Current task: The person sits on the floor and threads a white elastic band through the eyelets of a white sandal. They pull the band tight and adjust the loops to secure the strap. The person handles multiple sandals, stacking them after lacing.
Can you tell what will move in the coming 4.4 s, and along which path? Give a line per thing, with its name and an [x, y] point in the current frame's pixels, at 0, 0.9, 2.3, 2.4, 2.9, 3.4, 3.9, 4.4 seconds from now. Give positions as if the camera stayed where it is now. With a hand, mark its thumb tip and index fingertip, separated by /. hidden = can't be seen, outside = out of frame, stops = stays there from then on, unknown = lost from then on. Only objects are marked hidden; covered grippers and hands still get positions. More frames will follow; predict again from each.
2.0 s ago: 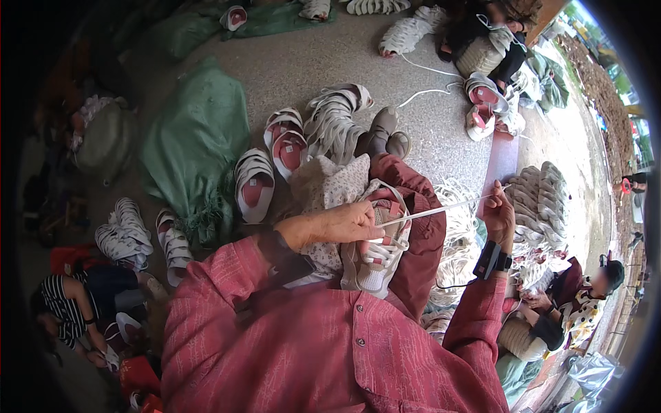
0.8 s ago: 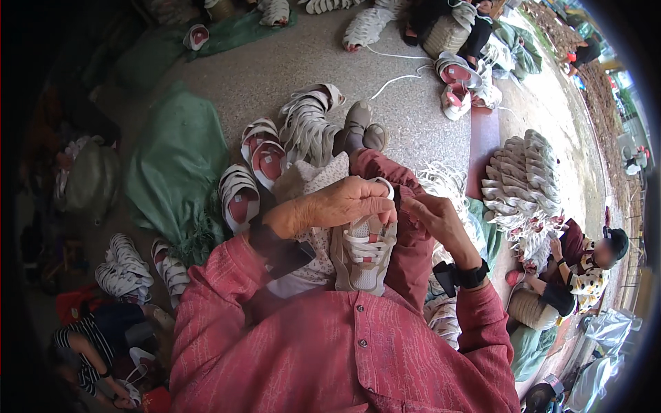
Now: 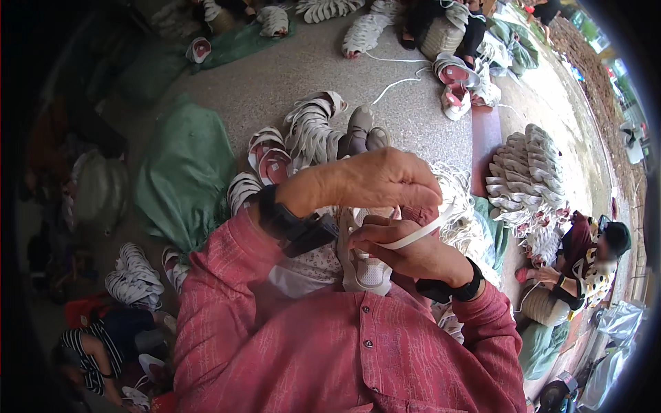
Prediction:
white and beige shoe upper: [366, 253] [367, 238] [367, 238] [367, 238] [369, 241] [367, 251] [367, 238] [367, 238]
white flat shoelace: [398, 240] [371, 228] [366, 224] [365, 224] [373, 229] [375, 244] [372, 223] [370, 229]
left hand: [425, 197]/[427, 193] [282, 209]/[267, 218] [258, 207]/[259, 195] [262, 204]/[264, 193] [353, 215]/[343, 218] [425, 229]/[407, 237] [323, 208]/[320, 209] [251, 219]/[254, 224]
right hand: [365, 249]/[353, 245] [467, 195]/[450, 198] [478, 190]/[467, 184] [479, 190]/[468, 182] [470, 211]/[449, 203] [411, 179]/[400, 169] [444, 171]/[435, 183] [469, 213]/[463, 213]

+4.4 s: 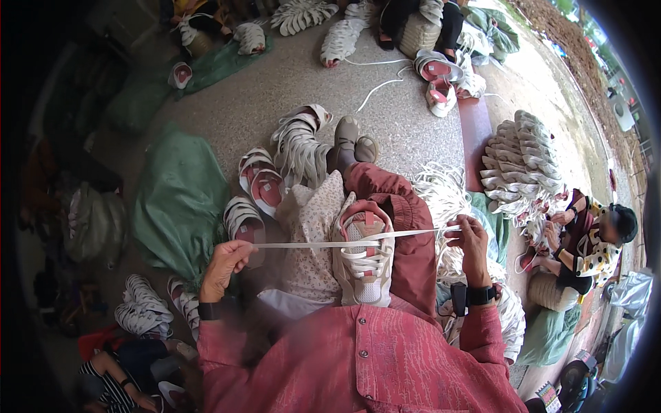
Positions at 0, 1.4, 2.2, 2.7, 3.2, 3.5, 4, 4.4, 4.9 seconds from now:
white flat shoelace: [366, 246] [373, 254] [369, 256] [372, 260] [371, 252] [360, 242] [361, 246] stops
left hand: [248, 246]/[252, 250] [375, 240]/[379, 234] [378, 241]/[382, 234] [378, 240]/[381, 234] [374, 238]/[370, 234] [299, 180]/[292, 181] [314, 258]/[315, 261] [345, 270]/[337, 227] [334, 212]/[346, 213]
right hand: [465, 218]/[459, 218] [391, 238]/[388, 246] [392, 243]/[392, 248] [392, 239]/[391, 250] [394, 224]/[388, 228] [396, 220]/[387, 226] [399, 242]/[391, 235] [400, 250]/[395, 244] [396, 244]/[405, 235]

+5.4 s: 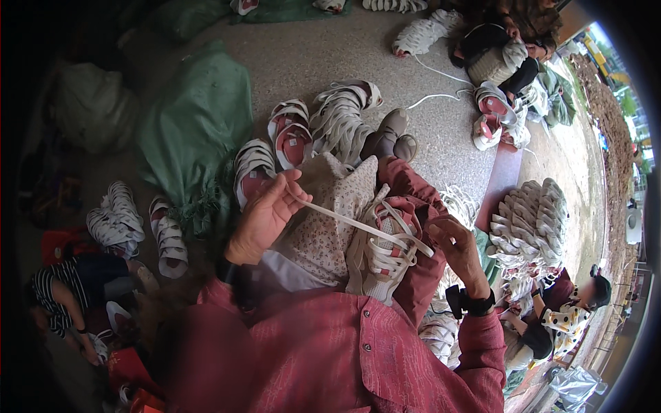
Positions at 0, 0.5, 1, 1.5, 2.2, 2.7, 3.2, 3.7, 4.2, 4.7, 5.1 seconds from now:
white flat shoelace: [384, 239] [386, 243] [386, 244] [388, 244] [384, 248] [381, 247] [377, 246] [384, 247] [401, 239] stops
left hand: [279, 173]/[300, 173] [327, 187]/[338, 199] [322, 186]/[333, 197] [354, 211]/[357, 222] [369, 230]/[361, 231] [371, 221]/[370, 215] [367, 237]/[374, 226] [371, 236]/[373, 226] [384, 257]/[375, 241] [387, 244]/[380, 238] [382, 254]/[376, 249]
right hand: [433, 231]/[429, 227] [431, 249]/[431, 242] [406, 230]/[411, 224] [424, 221]/[424, 219] [394, 233]/[389, 223] [384, 235]/[383, 223] [384, 240]/[382, 227] [422, 210]/[423, 207] [458, 209]/[448, 212] [443, 207]/[438, 202] [435, 212]/[429, 204]

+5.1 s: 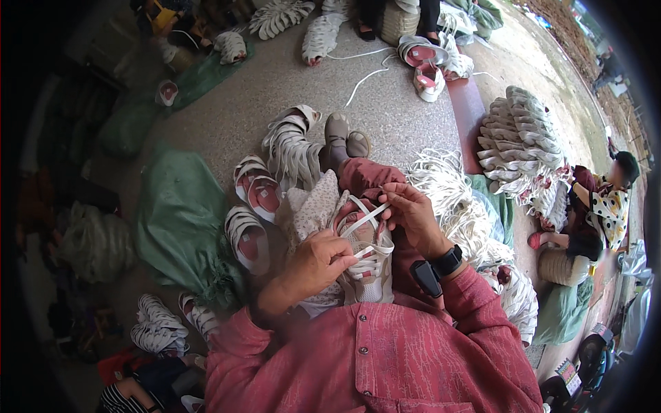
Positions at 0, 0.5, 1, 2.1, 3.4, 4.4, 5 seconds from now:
white and beige shoe upper: [367, 254] [360, 259] [355, 260] stops
white flat shoelace: [369, 239] [367, 245] [364, 242] [367, 243] [371, 253] [366, 240] [370, 242]
left hand: [354, 260]/[347, 258] [355, 258]/[344, 252] [345, 257]/[341, 254] [348, 243]/[344, 252] [360, 259]/[355, 247] [347, 231]/[352, 253] [350, 249]/[354, 251]
right hand: [392, 194]/[385, 190] [392, 256]/[376, 243] [383, 252]/[370, 238] [379, 254]/[367, 239] [360, 233]/[354, 222] [374, 254]/[367, 239] [373, 262]/[368, 248]

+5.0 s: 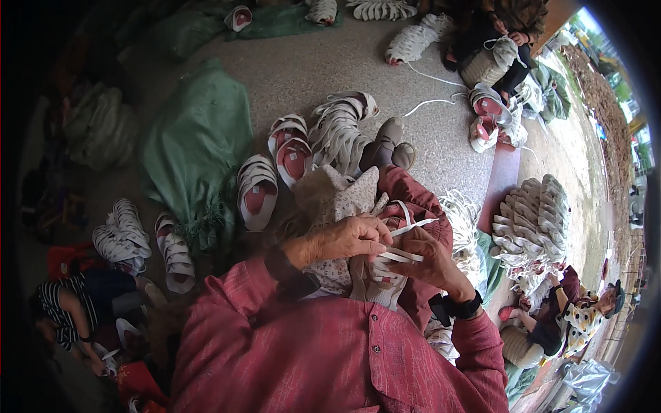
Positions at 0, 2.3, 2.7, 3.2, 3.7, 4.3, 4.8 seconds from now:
white and beige shoe upper: [379, 264] [385, 248] [390, 248] [383, 212] [378, 224] [371, 240] [371, 240]
white flat shoelace: [393, 250] [364, 245] stops
left hand: [382, 249]/[383, 252] [218, 199]/[211, 199] [242, 182]/[255, 177] [59, 337]/[82, 347] unknown
right hand: [396, 270]/[395, 255] [430, 217]/[430, 209] [430, 218]/[430, 209] [409, 201]/[408, 191] [413, 206]/[414, 195] [425, 223]/[426, 212] [422, 215]/[418, 207]

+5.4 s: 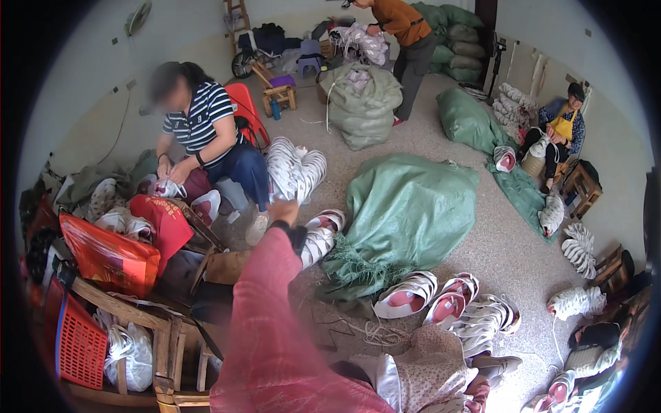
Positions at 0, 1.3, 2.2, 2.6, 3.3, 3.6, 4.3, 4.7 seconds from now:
white and beige shoe upper: hidden outside outside [461, 391] outside outside outside outside
white flat shoelace: hidden outside outside [485, 394] outside outside outside [472, 406]
left hand: [298, 205]/[279, 196] outside/[472, 407] outside [497, 348]/[496, 358] outside outside outside [425, 411]/[449, 406]
right hand: [486, 361]/[488, 355] outside outside outside outside outside outside outside

